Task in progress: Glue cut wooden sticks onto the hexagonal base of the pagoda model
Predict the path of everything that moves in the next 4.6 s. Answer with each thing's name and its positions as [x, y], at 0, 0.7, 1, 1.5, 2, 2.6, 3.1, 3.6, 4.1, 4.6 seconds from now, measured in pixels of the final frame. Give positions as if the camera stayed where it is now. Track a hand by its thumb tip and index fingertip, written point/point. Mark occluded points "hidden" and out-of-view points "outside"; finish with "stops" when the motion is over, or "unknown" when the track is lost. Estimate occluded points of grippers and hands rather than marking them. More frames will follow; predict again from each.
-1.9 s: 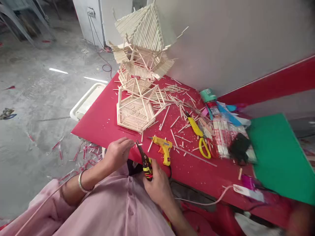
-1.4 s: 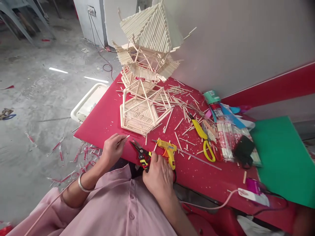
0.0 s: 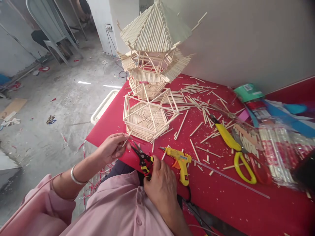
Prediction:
black and yellow cutting pliers: [144, 161] [144, 161] [143, 161] [145, 163] [150, 175] [145, 178] [144, 179] [146, 180] [153, 176] [152, 179]
short wooden stick: [128, 137] [128, 138] [128, 138] [127, 140] [137, 153] [137, 160] [136, 160] [133, 156] [142, 153] [142, 147]
left hand: [131, 136]/[128, 141] [131, 135]/[128, 143] [131, 134]/[128, 144] [131, 135]/[128, 142] [136, 155]/[133, 161] [133, 161]/[131, 168] [132, 163]/[125, 172] [131, 158]/[127, 166] [137, 151]/[139, 155] [143, 160]/[145, 148]
right hand: [152, 175]/[153, 158] [152, 175]/[154, 158] [152, 175]/[154, 158] [154, 179]/[154, 159] [151, 187]/[152, 163] [146, 191]/[146, 169] [145, 190]/[144, 168] [146, 195]/[143, 172] [154, 189]/[156, 172] [154, 191]/[152, 169]

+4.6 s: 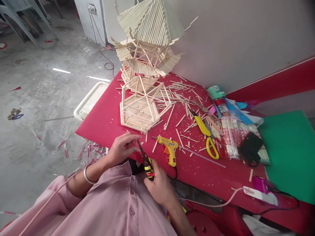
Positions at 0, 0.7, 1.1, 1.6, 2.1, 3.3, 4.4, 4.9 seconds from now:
black and yellow cutting pliers: [148, 165] [162, 176] [186, 128] stops
short wooden stick: [138, 136] [141, 155] [136, 141] [143, 154] hidden [135, 135] [136, 134] [140, 134]
left hand: [141, 148]/[141, 138] [141, 154]/[142, 155] [138, 143]/[134, 148] [146, 153]/[144, 162] [132, 136]/[135, 135] [137, 135]/[138, 134] [140, 136]/[136, 137] [143, 135]/[138, 141]
right hand: [149, 175]/[146, 157] [170, 189]/[156, 167] [181, 132]/[192, 128] [145, 153]/[143, 156] [143, 151]/[140, 150] [143, 142]/[139, 138] [160, 149]/[158, 145] [171, 157]/[174, 151]

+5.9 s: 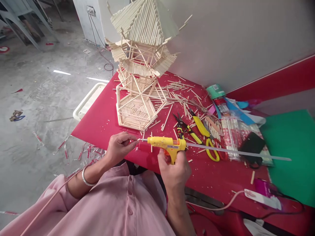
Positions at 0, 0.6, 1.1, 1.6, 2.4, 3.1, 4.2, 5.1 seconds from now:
yellow hot glue gun: [169, 145] [169, 146] [168, 146] [168, 146] [168, 144] [175, 145] [161, 144] [161, 144]
short wooden stick: [138, 140] [138, 141] [137, 141] [137, 141] [137, 136] [139, 134] [143, 136] [140, 132]
left hand: [137, 140]/[137, 142] [136, 141]/[136, 143] [136, 141]/[137, 143] [136, 142]/[137, 143] [141, 140]/[135, 141] [142, 137]/[129, 141] [142, 136]/[138, 140] [138, 135]/[141, 135]
right hand: [162, 148]/[169, 151] [164, 149]/[170, 150] [165, 150]/[171, 148] [165, 151]/[170, 149] [162, 147]/[169, 147] [163, 147]/[173, 153] [146, 138]/[145, 138] [140, 132]/[140, 133]

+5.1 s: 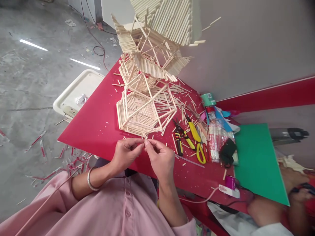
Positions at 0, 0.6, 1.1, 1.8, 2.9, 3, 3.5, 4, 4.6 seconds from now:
yellow hot glue gun: [164, 151] [164, 151] [164, 151] [171, 153] [165, 146] [165, 146] [165, 145] stops
short wooden stick: [145, 140] [146, 144] [151, 153] [141, 143] [141, 139] [142, 139] [142, 138] stops
left hand: [144, 144]/[146, 143] [147, 146]/[141, 154] [154, 157]/[146, 156] [144, 147]/[138, 147] [145, 141]/[139, 142] [146, 141]/[139, 142] [146, 139]/[139, 142] [146, 138]/[138, 142] [146, 137]/[134, 143]
right hand: [146, 141]/[145, 140] [148, 150]/[145, 147] [161, 161]/[162, 157] [165, 163]/[167, 161] [161, 152]/[165, 151] [161, 152]/[165, 150] [162, 151]/[164, 149] stops

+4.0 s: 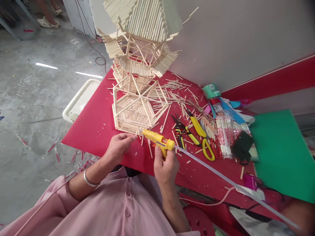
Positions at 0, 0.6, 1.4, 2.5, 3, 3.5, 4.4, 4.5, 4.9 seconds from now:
yellow hot glue gun: [160, 141] [160, 141] [161, 142] [164, 145] [161, 145] [161, 146] [164, 147] [167, 147] [172, 161]
short wooden stick: [136, 134] [137, 134] [137, 134] [136, 136] [136, 135] [135, 134] [135, 134] [135, 134] [141, 140]
left hand: [138, 135]/[133, 140] [139, 135]/[129, 142] [140, 136]/[130, 142] [138, 138]/[135, 140] [137, 136]/[135, 138] [136, 137]/[134, 138] [136, 137]/[134, 139] [136, 137]/[134, 139] [139, 142]/[139, 143]
right hand: [157, 147]/[161, 144] [157, 148]/[160, 145] [158, 148]/[161, 145] [161, 151]/[164, 148] [158, 151]/[161, 149] [158, 152]/[162, 149] [161, 153]/[164, 150] [164, 156]/[167, 152] [176, 167]/[179, 165]

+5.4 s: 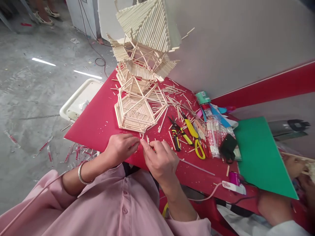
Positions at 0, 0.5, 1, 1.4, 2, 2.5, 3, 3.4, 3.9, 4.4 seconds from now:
short wooden stick: [141, 139] [145, 140] [148, 145] [145, 143] [149, 150] [149, 149] [145, 150] [147, 145] [147, 134] [148, 132]
left hand: [137, 140]/[137, 146] [144, 143]/[143, 144] [146, 148]/[147, 148] [146, 144]/[143, 146] [153, 150]/[142, 153] [153, 150]/[142, 151] [153, 147]/[138, 151] [152, 147]/[142, 148] [145, 133]/[134, 131] [144, 131]/[137, 130]
right hand: [146, 144]/[141, 139] [149, 149]/[146, 148] [149, 148]/[146, 146] [152, 148]/[149, 146] [152, 152]/[149, 150] [152, 154]/[149, 147] [150, 153]/[143, 146] [152, 152]/[145, 144] [156, 141]/[151, 136] [151, 135]/[151, 134]

